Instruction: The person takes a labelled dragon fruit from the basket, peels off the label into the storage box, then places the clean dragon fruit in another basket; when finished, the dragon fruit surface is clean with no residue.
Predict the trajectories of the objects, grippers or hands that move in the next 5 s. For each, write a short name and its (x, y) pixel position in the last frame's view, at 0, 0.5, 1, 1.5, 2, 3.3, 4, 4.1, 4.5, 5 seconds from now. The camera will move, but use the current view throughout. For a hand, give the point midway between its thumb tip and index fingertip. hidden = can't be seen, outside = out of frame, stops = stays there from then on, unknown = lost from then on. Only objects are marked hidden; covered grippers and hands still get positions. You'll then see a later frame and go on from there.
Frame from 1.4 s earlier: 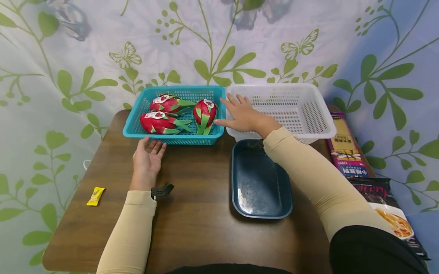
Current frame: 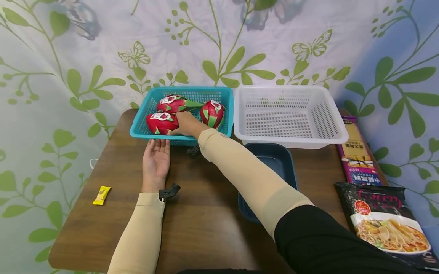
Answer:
red dragon fruit: (163, 123) (162, 123) (162, 118) (163, 125) (193, 161) (199, 165) stops
white and red fruit label: (160, 116) (158, 115) (156, 109) (154, 115) (184, 152) (197, 156) (257, 159) (262, 164) (264, 168) (264, 168)
left hand: (154, 138) (154, 139) (153, 139) (154, 138) (153, 139) (196, 156) (198, 157) (198, 158) (197, 157) (200, 164)
right hand: (174, 125) (174, 120) (172, 112) (178, 118) (206, 152) (207, 153) (264, 156) (270, 161) (275, 160) (301, 146)

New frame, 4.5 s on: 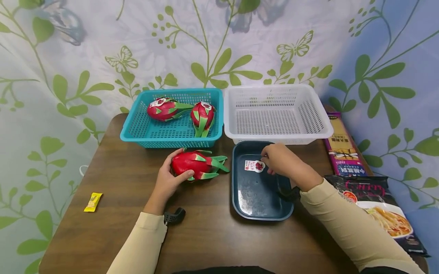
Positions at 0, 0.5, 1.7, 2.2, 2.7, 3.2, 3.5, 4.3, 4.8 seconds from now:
red dragon fruit: (194, 165) (194, 166) (176, 165) (204, 112) (254, 101) (258, 104) (256, 109) stops
left hand: (189, 158) (192, 165) (170, 163) (199, 109) (254, 97) (259, 100) (247, 100) (186, 93) (152, 130)
right hand: (265, 158) (288, 144) (297, 133) stops

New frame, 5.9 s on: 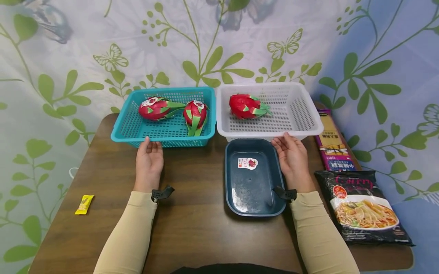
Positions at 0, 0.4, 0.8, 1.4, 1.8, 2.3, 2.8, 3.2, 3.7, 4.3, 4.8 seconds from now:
red dragon fruit: (195, 115) (195, 115) (195, 115) (192, 113) (190, 114) (178, 98) (172, 153) (182, 167) (179, 170) (187, 165) (187, 168)
white and red fruit label: (199, 104) (199, 104) (199, 104) (191, 98) (187, 94) (181, 88) (164, 142) (174, 160) (171, 164) (178, 157) (175, 165)
left hand: (148, 139) (148, 140) (147, 139) (149, 139) (148, 139) (148, 139) (149, 136) (148, 138) (151, 139) (190, 161) (191, 165)
right hand: (288, 132) (300, 129) (223, 110) (193, 105) (191, 111) (177, 95) (172, 152) (183, 168) (180, 171) (184, 155) (180, 163)

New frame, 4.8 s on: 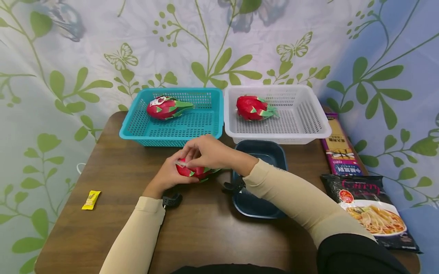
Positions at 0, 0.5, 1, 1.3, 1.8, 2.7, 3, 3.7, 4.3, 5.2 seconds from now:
red dragon fruit: (193, 167) (196, 165) (197, 165) (197, 165) (197, 165) (197, 165) (181, 163) (255, 111) (259, 118) (254, 122)
white and red fruit label: (182, 164) (250, 162) (254, 178) stops
left hand: (197, 164) (198, 163) (199, 163) (199, 163) (198, 163) (198, 163) (182, 160) (259, 108) (263, 114) (252, 120)
right hand: (187, 162) (254, 153) (265, 171) (265, 169) (283, 144) (302, 133) stops

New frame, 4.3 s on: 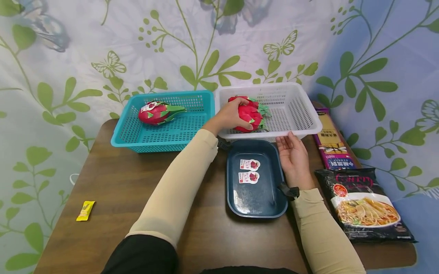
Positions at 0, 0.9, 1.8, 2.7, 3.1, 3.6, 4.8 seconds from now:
red dragon fruit: (248, 119) (245, 123) (239, 124) stops
left hand: (253, 115) (243, 120) (215, 116) (146, 143) stops
right hand: (294, 130) (293, 131) (293, 131) (293, 131) (292, 131) (287, 135) (174, 109)

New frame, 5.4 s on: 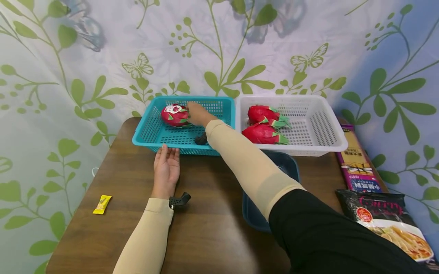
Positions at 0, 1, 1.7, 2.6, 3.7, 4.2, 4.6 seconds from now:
red dragon fruit: (177, 116) (188, 118) (185, 127) (199, 173) (205, 179) stops
white and red fruit label: (172, 109) (181, 112) (179, 119) (192, 165) (200, 176) (204, 213) (255, 187)
left hand: (166, 145) (166, 145) (166, 145) (167, 145) (209, 176) stops
right hand: (188, 115) (194, 115) (202, 126) (216, 170) (213, 170) (214, 202) (265, 184)

